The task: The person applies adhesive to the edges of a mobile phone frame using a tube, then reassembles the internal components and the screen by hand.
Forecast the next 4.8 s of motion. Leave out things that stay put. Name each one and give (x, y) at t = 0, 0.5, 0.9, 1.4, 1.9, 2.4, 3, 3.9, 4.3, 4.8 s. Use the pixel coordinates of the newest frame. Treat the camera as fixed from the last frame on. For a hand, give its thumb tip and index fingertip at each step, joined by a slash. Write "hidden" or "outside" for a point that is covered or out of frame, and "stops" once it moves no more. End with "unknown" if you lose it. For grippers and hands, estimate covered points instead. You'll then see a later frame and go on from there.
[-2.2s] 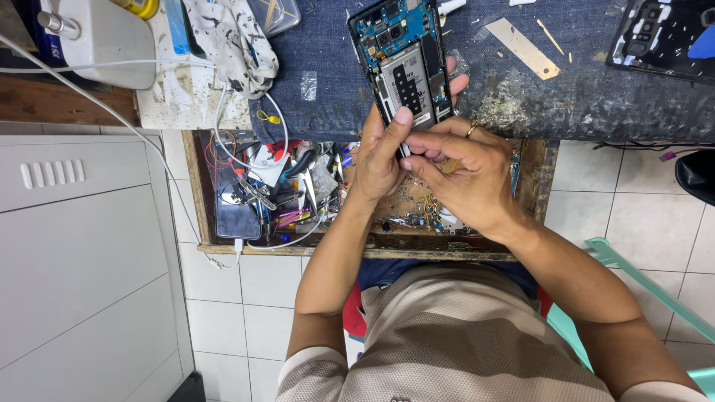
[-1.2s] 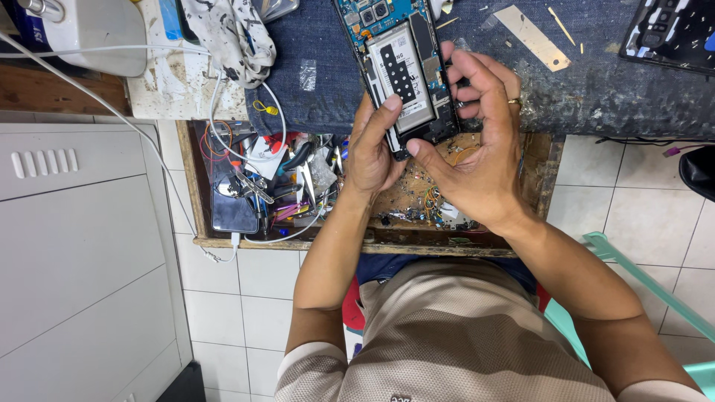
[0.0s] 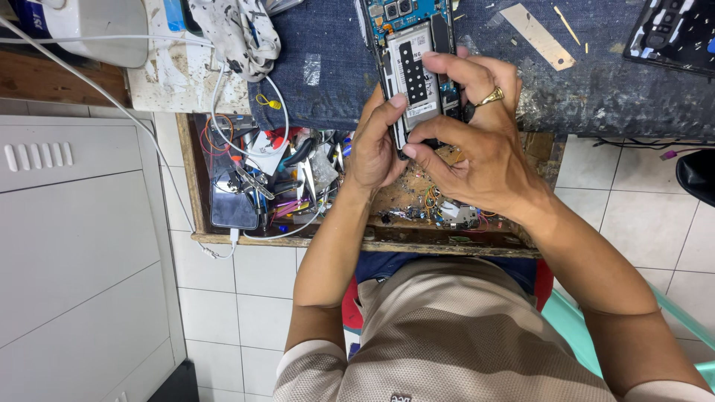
black smartphone with open back: (410, 65) (413, 64) (416, 63) (416, 62) (416, 65) (416, 66) (431, 73) (432, 71) (429, 74) (451, 75)
left hand: (398, 100)/(418, 64) (402, 101)/(418, 70) (409, 116)/(421, 68) (395, 150)/(414, 68) (406, 150)/(414, 70) (405, 153)/(408, 65) (432, 111)/(430, 78) (421, 166)/(422, 65) (424, 161)/(420, 71) (435, 167)/(438, 77)
right hand: (409, 150)/(418, 140) (417, 144)/(423, 134) (421, 143)/(421, 129) (424, 144)/(424, 128) (425, 145)/(425, 129) (426, 143)/(428, 128) (439, 150)/(440, 145) (439, 151)/(446, 139) (440, 150)/(445, 138) (462, 153)/(466, 146)

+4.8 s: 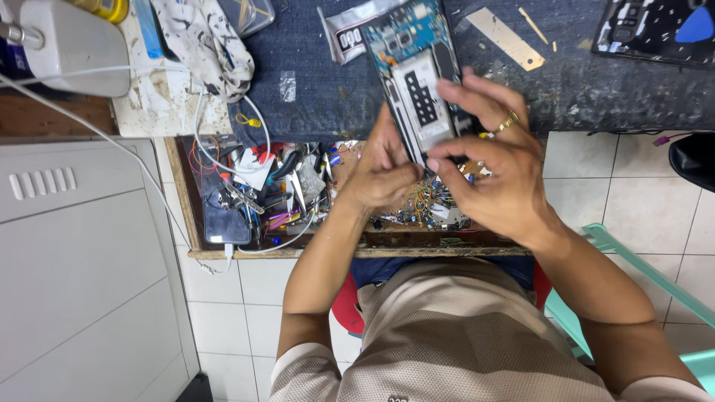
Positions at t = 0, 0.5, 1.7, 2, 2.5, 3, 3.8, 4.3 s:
black smartphone with open back: (419, 85) (496, 143) (448, 112) (447, 119) (437, 120) (463, 121) (464, 130) (466, 128)
left hand: (415, 174)/(410, 86) (466, 217)/(483, 137) (469, 193)/(451, 100) (463, 197)/(441, 117) (451, 197)/(428, 136) (449, 205)/(436, 119) (446, 211)/(446, 120) (444, 209)/(444, 118)
right hand: (435, 160)/(437, 153) (484, 209)/(489, 198) (479, 190)/(487, 177) (487, 186)/(496, 179) (485, 186)/(494, 179) (484, 195)/(482, 183) (476, 195)/(476, 190) (477, 191)/(512, 132)

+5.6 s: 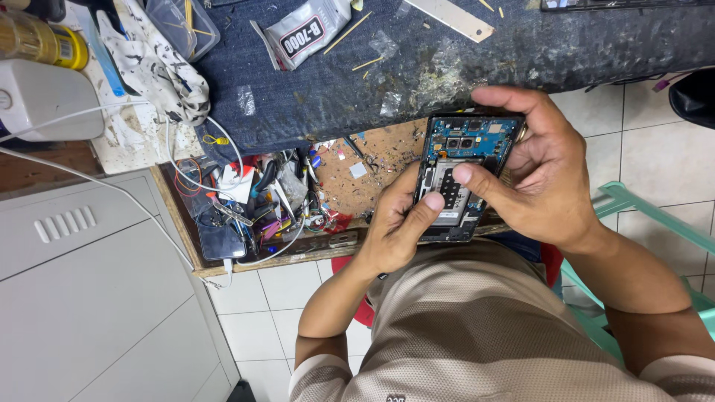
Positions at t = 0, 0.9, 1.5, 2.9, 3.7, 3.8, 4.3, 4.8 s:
black smartphone with open back: (464, 173) (473, 198) (367, 205) (355, 191) (341, 187) (343, 188) (348, 195) (346, 198)
left hand: (435, 191)/(451, 168) (454, 225)/(465, 195) (389, 256)/(380, 161) (405, 238)/(344, 149) (420, 230)/(326, 163) (421, 228)/(326, 166) (425, 234)/(332, 162) (424, 234)/(329, 165)
right hand: (458, 169)/(478, 95) (464, 186)/(487, 103) (454, 103)/(453, 83) (400, 168)/(398, 173) (402, 199)/(400, 191) (405, 199)/(401, 195) (408, 193)/(409, 200) (411, 193)/(410, 203)

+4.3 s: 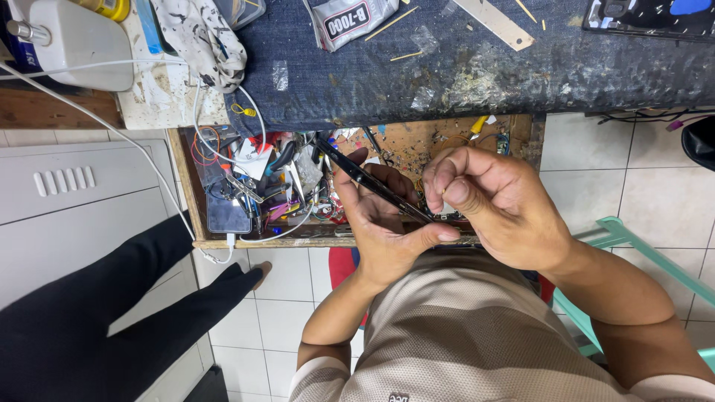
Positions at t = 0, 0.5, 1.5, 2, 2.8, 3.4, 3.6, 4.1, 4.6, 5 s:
black smartphone with open back: (378, 185) (375, 189) (366, 201) (366, 198) (397, 181) (396, 186) (413, 188) (384, 174) (384, 219) (383, 222)
left hand: (452, 234)/(364, 151) (451, 234)/(360, 154) (438, 214)/(342, 169) (438, 211)/(347, 168) (457, 229)/(383, 155) (469, 235)/(389, 162) (460, 246)/(409, 155) (400, 194)/(367, 152) (259, 229)/(381, 183) (261, 231)/(380, 188)
right hand: (446, 189)/(443, 197) (449, 190)/(443, 200) (412, 211)/(426, 203) (414, 207)/(428, 203) (438, 196)/(429, 186) (439, 200)/(435, 192) (441, 196)/(435, 186) (441, 229)/(446, 195) (451, 249)/(441, 230) (449, 253)/(438, 232)

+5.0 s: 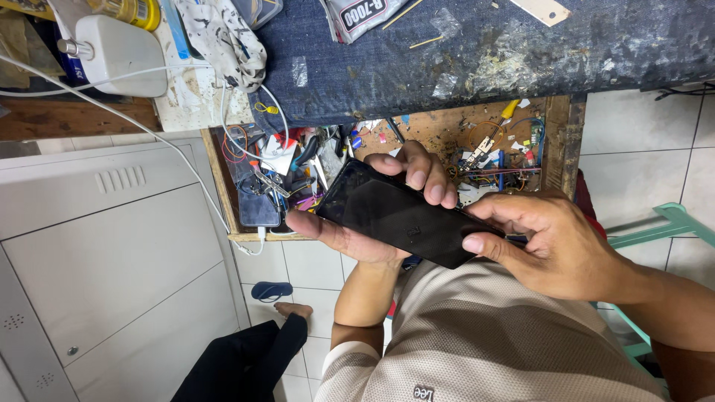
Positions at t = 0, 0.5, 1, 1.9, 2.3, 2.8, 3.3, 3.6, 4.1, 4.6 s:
black smartphone with open back: (400, 213) (399, 215) (397, 214) (421, 172) (440, 174) (440, 179) (439, 180) (441, 184) (443, 181) (437, 176)
left hand: (280, 223)/(391, 179) (288, 216)/(392, 181) (299, 218)/(392, 182) (451, 195)/(400, 132) (476, 195)/(424, 132) (484, 197)/(425, 126) (483, 200)/(424, 127) (481, 203)/(429, 136) (486, 203)/(429, 126) (474, 195)/(421, 134)
right hand: (471, 245)/(461, 223) (466, 250)/(457, 232) (462, 250)/(458, 238) (583, 62)/(577, 47) (493, 173)/(475, 153) (493, 170)/(477, 155) (488, 168)/(478, 156) (485, 167)/(478, 157) (477, 173)/(486, 163) (518, 68)/(518, 66)

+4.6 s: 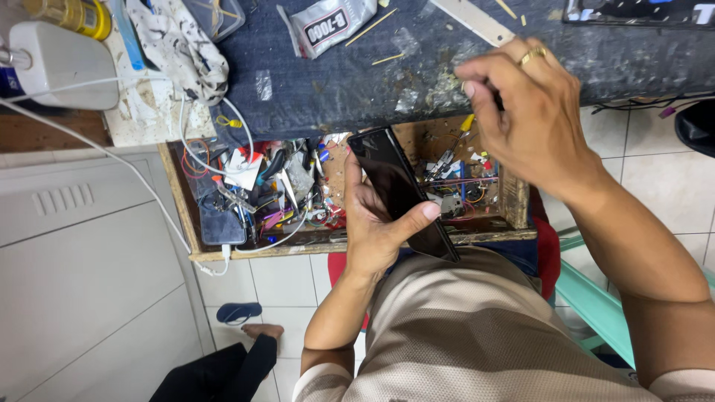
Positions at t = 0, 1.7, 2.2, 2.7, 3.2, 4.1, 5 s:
black smartphone with open back: (400, 190) (388, 188) (400, 190) (397, 193) (398, 197) (377, 190) (376, 201)
left hand: (436, 207)/(382, 149) (423, 205)/(368, 136) (435, 207)/(375, 137) (438, 213)/(366, 131) (439, 224)/(366, 134) (433, 212)/(340, 150) (434, 211)/(338, 161)
right hand: (469, 88)/(468, 86) outside (508, 51)/(506, 48) (439, 171)/(436, 170) (445, 192)/(442, 190) (441, 202)/(451, 180) (436, 207)/(443, 185)

